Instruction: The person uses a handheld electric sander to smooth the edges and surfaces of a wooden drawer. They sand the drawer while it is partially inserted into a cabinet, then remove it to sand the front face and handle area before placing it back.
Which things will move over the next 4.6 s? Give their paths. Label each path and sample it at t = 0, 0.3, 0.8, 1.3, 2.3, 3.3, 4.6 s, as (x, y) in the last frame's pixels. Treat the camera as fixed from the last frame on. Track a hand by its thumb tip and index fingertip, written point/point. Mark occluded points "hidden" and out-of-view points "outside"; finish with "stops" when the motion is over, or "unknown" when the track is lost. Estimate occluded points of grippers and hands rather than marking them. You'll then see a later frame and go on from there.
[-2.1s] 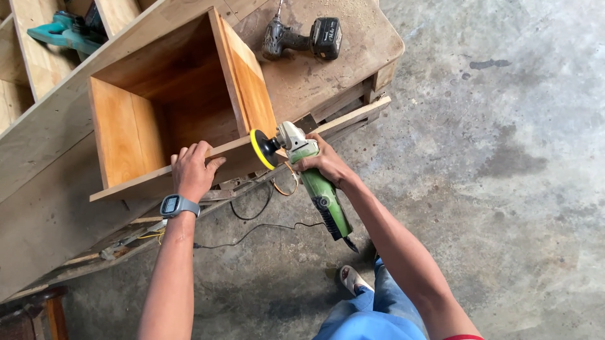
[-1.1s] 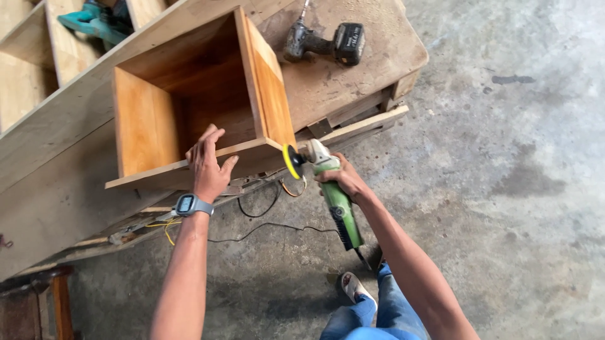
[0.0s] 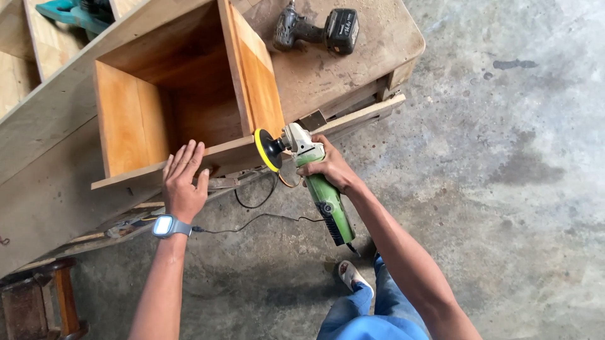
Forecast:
green electric sander with yellow pad: (315, 178) (318, 182) (327, 187) (321, 180) (311, 179) (323, 186) (330, 182)
varnished wooden drawer: (184, 96) (188, 99) (191, 96) (183, 94) (173, 108) (183, 99) (175, 101)
left hand: (206, 170)/(203, 144) (206, 162)/(204, 146) (209, 157)/(210, 149) (211, 158)/(211, 153) (216, 152)/(215, 148) (212, 155)/(211, 148) (214, 156)/(212, 150)
right hand: (301, 174)/(305, 147) (305, 178)/(310, 154) (314, 179)/(321, 169) (311, 173)/(318, 163) (297, 173)/(304, 147) (309, 179)/(316, 163) (317, 174)/(326, 163)

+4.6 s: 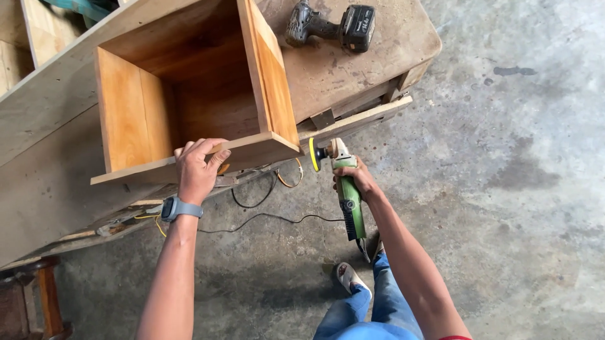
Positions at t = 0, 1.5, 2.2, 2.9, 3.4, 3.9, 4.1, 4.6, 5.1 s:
green electric sander with yellow pad: (345, 181) (329, 182) (339, 186) (390, 175) (424, 192) (445, 216) (470, 218) (458, 198) (413, 223)
varnished wooden drawer: (192, 91) (191, 103) (203, 87) (180, 95) (187, 96) (175, 99) (164, 101) (167, 109) (186, 100)
left hand: (230, 150)/(227, 144) (232, 147)/(229, 142) (229, 152)/(227, 144) (239, 146)/(233, 135) (240, 161)/(224, 149) (263, 140)/(249, 124) (173, 161)/(178, 144) (198, 183)/(187, 167) (188, 158)/(176, 153)
right hand: (333, 172)/(341, 161) (315, 174)/(321, 143) (328, 178)/(332, 162) (390, 153)/(391, 153) (443, 182)/(447, 172) (473, 208)/(466, 203) (498, 209)/(495, 199) (485, 185)/(482, 171) (436, 216)/(437, 201)

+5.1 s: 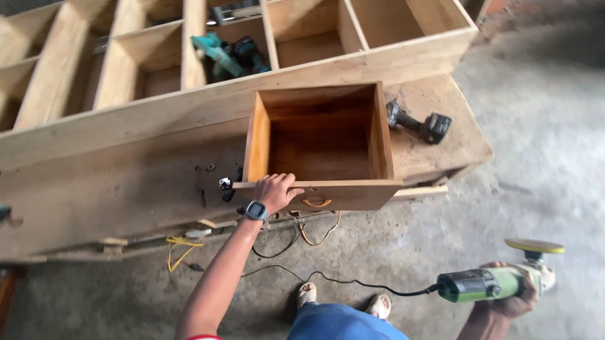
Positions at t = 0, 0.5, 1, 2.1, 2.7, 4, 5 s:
green electric sander with yellow pad: (499, 282) outside outside (459, 319) (354, 297) (280, 233) (277, 228)
varnished wooden drawer: (320, 146) (327, 154) (351, 135) (338, 130) (338, 130) (331, 132) (333, 133)
left hand: (305, 190)/(291, 184) (321, 166)/(300, 163) (322, 81)/(307, 98) (275, 121)/(273, 131) (282, 117)/(281, 125) (293, 119)/(284, 117) (293, 116)/(283, 115)
right hand: (526, 277)/(519, 268) outside/(474, 334) outside (479, 314)/(471, 308) (368, 287)/(376, 288) (262, 228)/(300, 237) (260, 222)/(295, 228)

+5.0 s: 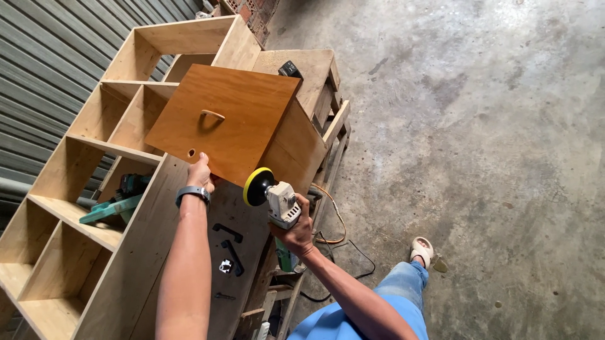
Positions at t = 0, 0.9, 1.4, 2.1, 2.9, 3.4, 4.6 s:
green electric sander with yellow pad: (282, 212) (290, 192) (299, 168) (317, 140) (320, 131) (307, 148) (287, 221)
varnished wooden drawer: (238, 130) (238, 131) (231, 136) (224, 143) (222, 144) (220, 139) (237, 132)
left hand: (202, 148)/(199, 162) (202, 148)/(201, 162) (189, 159)/(196, 167) (188, 164)/(199, 170) (189, 165)/(200, 171) (188, 161)/(199, 166) (191, 151)/(205, 156)
right hand: (268, 224)/(291, 196) (278, 202)/(301, 176) (283, 178)/(309, 154) (302, 147)/(326, 124) (306, 131)/(329, 110) (295, 151)/(316, 126) (275, 226)/(295, 199)

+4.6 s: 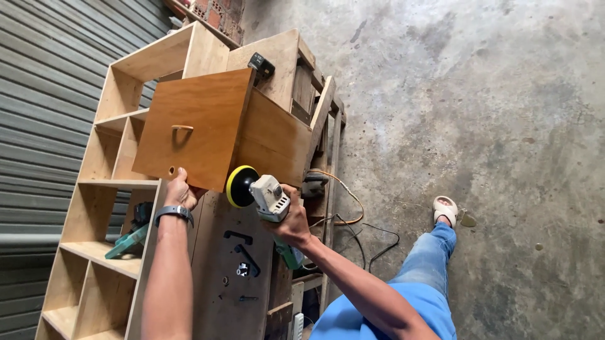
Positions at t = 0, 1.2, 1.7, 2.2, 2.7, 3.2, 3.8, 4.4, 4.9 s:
green electric sander with yellow pad: (273, 210) (277, 170) (286, 142) (289, 111) (295, 94) (355, 76) (377, 55) (360, 4) (342, 8)
varnished wooden drawer: (216, 135) (210, 145) (207, 147) (208, 154) (211, 161) (210, 150) (209, 151) (201, 144) (200, 147)
left hand: (174, 164)/(191, 166) (173, 173)/(186, 175) (172, 173)/(185, 175) (177, 179)/(189, 182) (177, 184)/(190, 190) (198, 191)/(200, 199) (209, 203)/(202, 216) (191, 217)/(183, 220) (187, 203)/(185, 226)
right hand: (262, 218)/(276, 185) (264, 182)/(279, 151) (273, 150)/(291, 120) (274, 120)/(292, 89) (280, 103)/(301, 75) (354, 59)/(348, 62) (383, 36)/(377, 42) outside outside

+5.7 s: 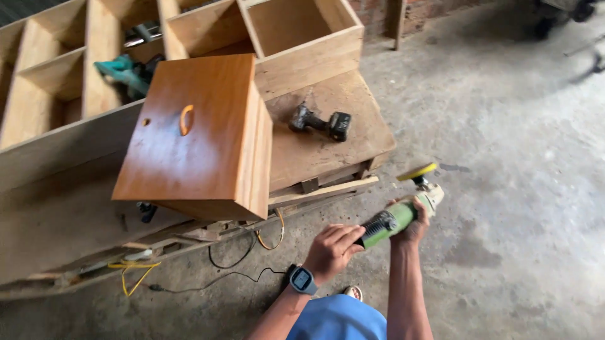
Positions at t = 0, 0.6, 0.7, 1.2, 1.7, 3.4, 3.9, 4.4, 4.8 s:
green electric sander with yellow pad: (399, 215) (375, 254) (343, 269) (150, 339) (60, 286) (40, 223) (41, 223) (22, 224) (32, 237)
left hand: (362, 248)/(362, 228) (350, 273)/(350, 249) (331, 294)/(330, 293) outside (70, 317)/(66, 313) (43, 254)/(31, 242) (45, 253)/(28, 241) (25, 253)/(28, 247) (30, 273)/(49, 253)
right hand: (414, 201)/(410, 198) (390, 239)/(384, 237) (357, 249)/(347, 250) (156, 313)/(157, 312) (67, 298)/(75, 304) unknown

